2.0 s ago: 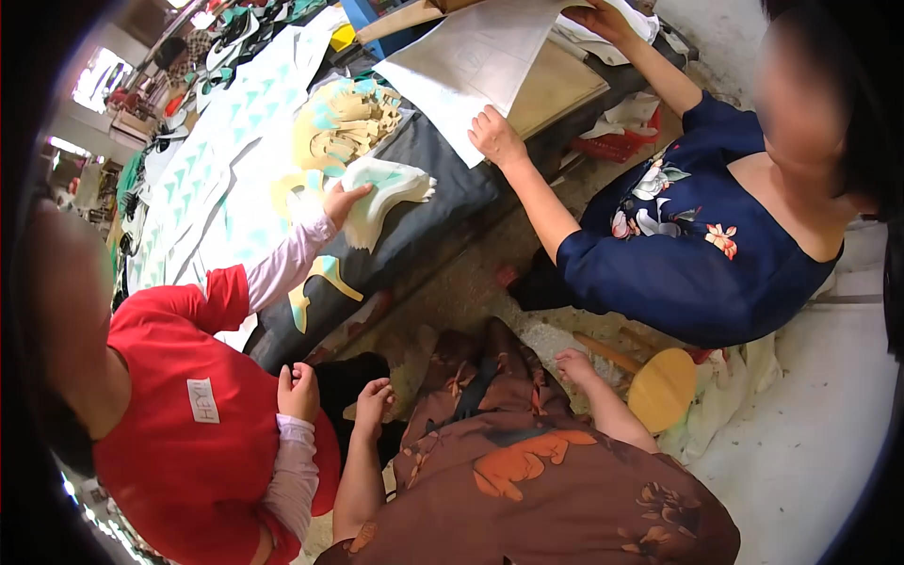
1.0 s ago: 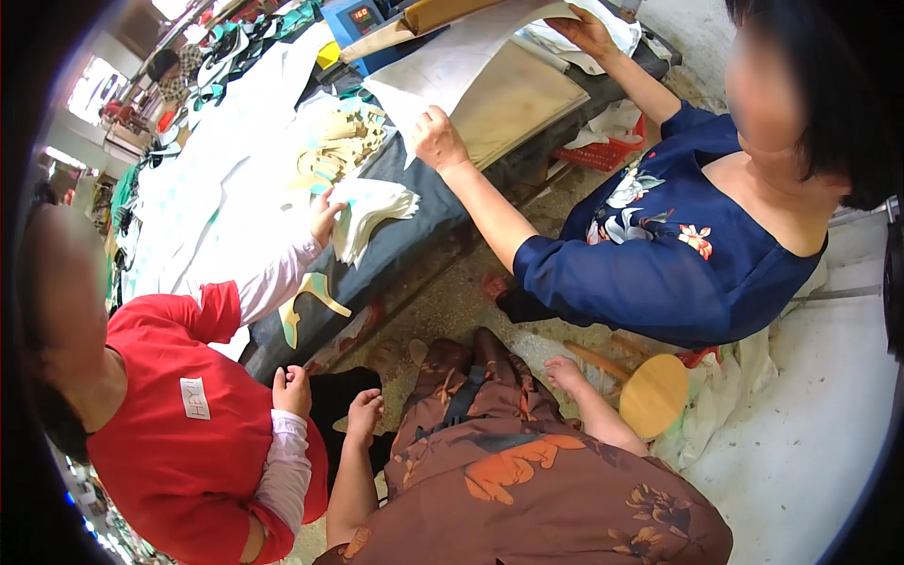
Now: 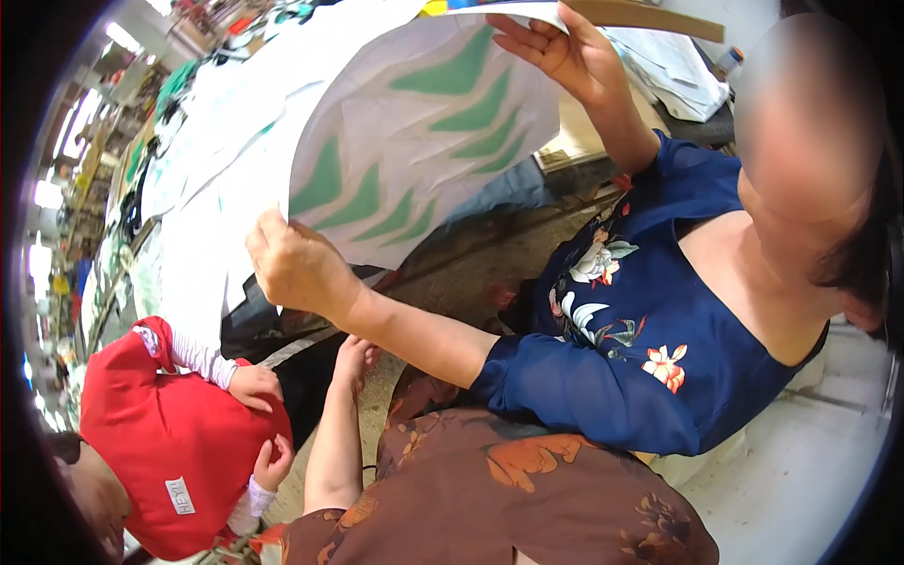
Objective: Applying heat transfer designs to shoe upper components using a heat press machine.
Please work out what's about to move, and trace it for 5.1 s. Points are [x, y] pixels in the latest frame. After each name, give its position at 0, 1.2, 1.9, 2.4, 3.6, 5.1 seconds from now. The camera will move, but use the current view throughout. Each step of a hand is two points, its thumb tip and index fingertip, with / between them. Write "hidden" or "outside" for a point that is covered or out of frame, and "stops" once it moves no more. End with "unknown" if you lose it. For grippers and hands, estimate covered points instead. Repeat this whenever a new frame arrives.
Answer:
left hand: [375, 339]/[376, 336] [350, 338]/[353, 333] [354, 332]/[358, 327] [356, 310]/[361, 306] [372, 336]/[377, 332] [402, 302]/[408, 282]
right hand: [340, 243]/[340, 228] [548, 373]/[547, 365] [638, 377]/[634, 368] [522, 357]/[520, 349] [418, 345]/[411, 331] [311, 377]/[293, 330]

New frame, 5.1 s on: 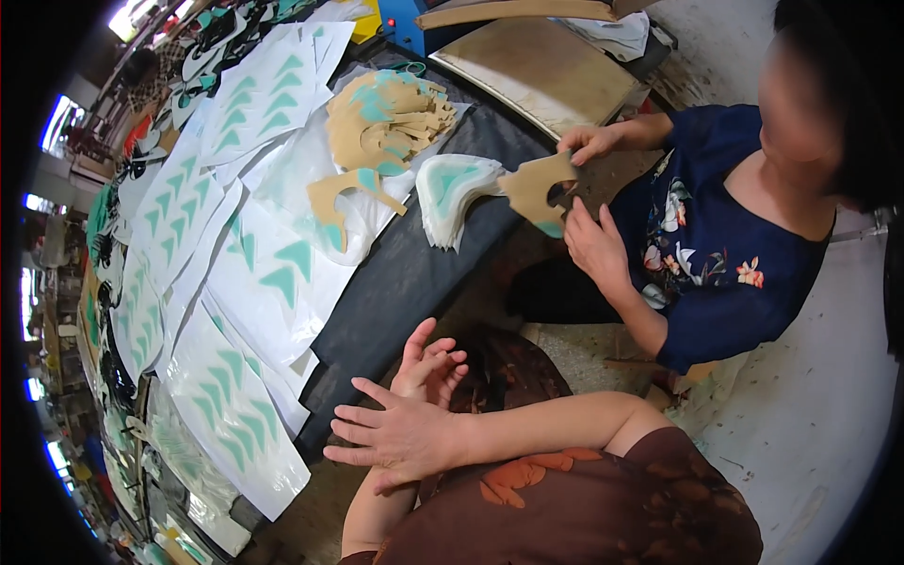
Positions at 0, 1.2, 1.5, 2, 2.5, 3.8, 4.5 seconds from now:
left hand: [437, 354]/[430, 329] [416, 360]/[402, 323] [319, 207]/[274, 178] [484, 182]/[472, 152] [570, 155]/[561, 133] [457, 357]/[458, 345] [461, 378]/[462, 366]
right hand: [379, 487]/[330, 445] [462, 412]/[437, 393] [537, 366]/[530, 357] [586, 390]/[585, 386] [589, 383]/[587, 379] [583, 347]/[579, 344] [588, 350]/[585, 348]

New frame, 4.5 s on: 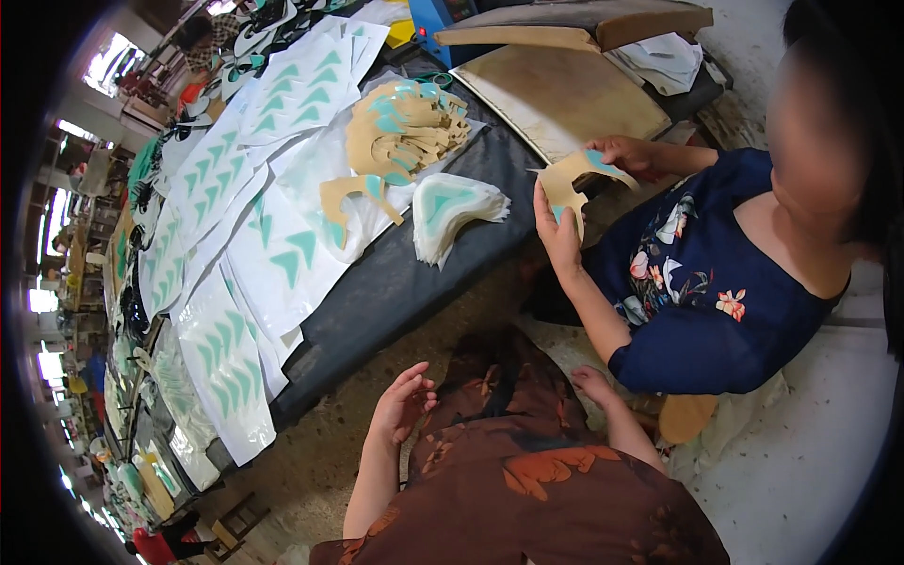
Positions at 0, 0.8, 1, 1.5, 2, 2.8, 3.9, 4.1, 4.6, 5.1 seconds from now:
left hand: [418, 377]/[425, 365] [407, 369]/[407, 361] [403, 385]/[403, 378] [401, 374]/[401, 369] [397, 379]/[398, 373] [398, 383]/[398, 377] [400, 384]/[400, 378] stops

